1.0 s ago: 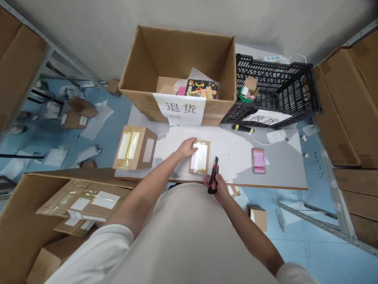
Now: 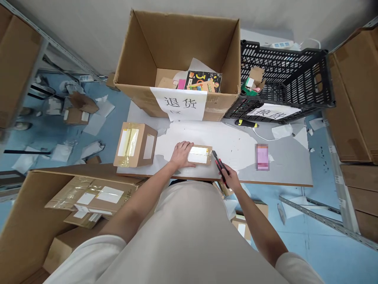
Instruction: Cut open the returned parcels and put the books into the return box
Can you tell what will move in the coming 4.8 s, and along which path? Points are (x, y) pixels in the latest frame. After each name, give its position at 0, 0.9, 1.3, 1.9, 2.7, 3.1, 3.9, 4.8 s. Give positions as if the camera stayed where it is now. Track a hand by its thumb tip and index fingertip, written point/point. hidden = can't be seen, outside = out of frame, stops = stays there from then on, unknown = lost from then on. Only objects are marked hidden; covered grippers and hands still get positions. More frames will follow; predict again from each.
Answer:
red and black utility knife: (221, 168) (225, 157) (223, 156) (226, 161) (226, 161) (224, 158) (196, 157) (231, 160)
left hand: (195, 167)/(195, 144) (190, 165)/(190, 150) (184, 163)/(183, 150) (187, 150)/(184, 144) (183, 160)/(182, 158) (186, 161)/(183, 152) (190, 165)/(195, 162) (193, 165)/(197, 158)
right hand: (222, 168)/(220, 163) (227, 164)/(225, 156) (219, 166)/(221, 154) (210, 153)/(209, 154) (211, 159)/(211, 163) (223, 165)/(228, 156) (205, 158)/(191, 153) (237, 168)/(233, 157)

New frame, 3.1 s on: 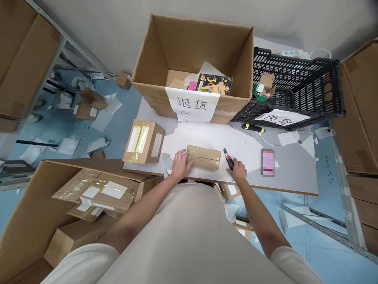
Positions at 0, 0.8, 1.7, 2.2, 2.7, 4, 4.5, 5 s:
red and black utility knife: (230, 161) (204, 157) (239, 163) (229, 170) (230, 169) (222, 163) (226, 163) (229, 167)
left hand: (193, 162)/(190, 152) (196, 165)/(202, 163) (200, 165)/(204, 159) (204, 166)/(205, 146) (204, 167)/(204, 146) (201, 162)/(195, 146) (193, 149)/(189, 145) (203, 165)/(205, 145)
right hand: (228, 168)/(234, 160) (213, 160)/(199, 154) (243, 171)/(240, 160) (232, 173)/(231, 165) (232, 171)/(231, 163) (222, 165)/(222, 162) (226, 163)/(227, 162) (230, 168)/(228, 164)

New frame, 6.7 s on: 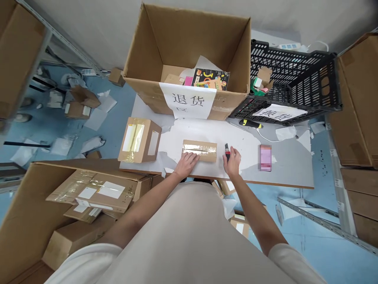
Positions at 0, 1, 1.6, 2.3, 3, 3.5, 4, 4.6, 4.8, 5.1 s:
small cardboard parcel: (200, 151) (199, 150) (201, 148) (202, 150) (202, 147) hidden hidden (190, 152) stops
red and black utility knife: (228, 155) (227, 163) stops
white foam wrapping sheet: hidden (200, 147) (200, 147) (196, 149) (194, 147) (191, 151) (195, 168) (166, 138) (138, 151) (138, 151)
small pink book: hidden hidden hidden hidden hidden (198, 140) (196, 146) (214, 137) (212, 139) (210, 138)
left hand: (193, 163)/(201, 157) (184, 159)/(190, 142) (199, 158)/(196, 159) (194, 165)/(186, 142) (194, 162)/(186, 140) (185, 137)/(190, 142) (182, 146)/(183, 155) (150, 139)/(146, 127) outside (189, 162)/(190, 139)
right hand: (223, 156)/(229, 146) (206, 161)/(204, 158) (206, 156)/(203, 158) (204, 156)/(206, 146) (205, 146)/(203, 143) (224, 117)/(209, 120) (201, 148)/(200, 143) (223, 140)/(222, 137) (218, 143)/(218, 140) (215, 143)/(214, 138)

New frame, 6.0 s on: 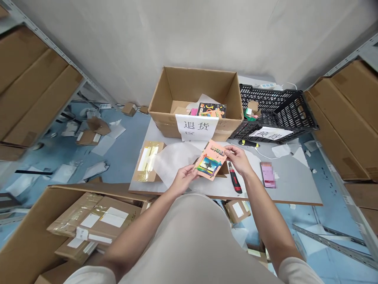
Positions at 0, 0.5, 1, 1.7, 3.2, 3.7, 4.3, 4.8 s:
small cardboard parcel: (221, 170) (221, 170) (221, 170) (221, 170) (221, 170) (212, 166) outside hidden
white foam wrapping sheet: (176, 163) (176, 163) (176, 163) (176, 163) (180, 156) (193, 150) (274, 227) hidden
small pink book: (211, 160) (213, 162) (217, 167) (212, 159) (216, 110) (213, 112) stops
left hand: (196, 168)/(202, 167) (202, 173)/(205, 171) (204, 170)/(210, 170) (200, 166)/(201, 164) (186, 172)/(182, 157) (193, 171)/(195, 173) (290, 263)/(279, 255) (221, 172)/(218, 168)
right hand: (224, 151)/(223, 150) (228, 147)/(225, 147) (225, 149)/(221, 147) (228, 144)/(223, 144) (221, 104)/(221, 101) unknown

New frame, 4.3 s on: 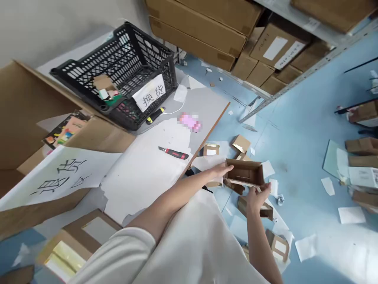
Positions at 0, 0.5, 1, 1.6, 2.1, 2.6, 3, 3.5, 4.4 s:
larger parcel with yellow tape: (80, 245) (80, 245) (88, 250) (131, 188) (146, 175) (147, 173) (148, 181) (151, 180) (146, 180)
left hand: (234, 166)/(232, 165) (146, 175)/(145, 172) outside/(88, 275) (97, 222)/(98, 215) (121, 203)/(118, 196) (135, 204)/(129, 197) (124, 209)/(134, 205) unknown
right hand: (253, 186)/(267, 179) (200, 155)/(198, 152) (71, 243)/(59, 229) (147, 182)/(146, 176) (162, 174)/(160, 166) (160, 172)/(156, 164) (152, 168)/(153, 167) (169, 176)/(159, 169) (152, 167)/(155, 169)

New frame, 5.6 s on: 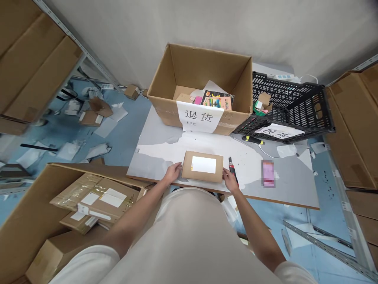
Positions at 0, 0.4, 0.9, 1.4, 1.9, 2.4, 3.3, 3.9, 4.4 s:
red and black utility knife: (233, 170) (233, 170) (232, 167) (232, 151) (204, 158) (203, 160) (245, 171) (236, 171) (237, 187)
larger parcel with yellow tape: (203, 167) (204, 164) (205, 160) stops
left hand: (182, 169)/(184, 165) (186, 174)/(186, 171) (191, 163)/(188, 163) (194, 173)/(200, 166) (192, 172)/(199, 167) (192, 173)/(199, 167) (198, 175)/(200, 163) (201, 173)/(200, 150) (202, 171)/(200, 150)
right hand: (223, 173)/(220, 169) (221, 178)/(218, 176) (229, 165)/(226, 168) (230, 162)/(231, 153) (208, 162)/(198, 156) (212, 163)/(198, 158) (249, 178)/(247, 169) (239, 176)/(237, 168) (242, 190)/(237, 181)

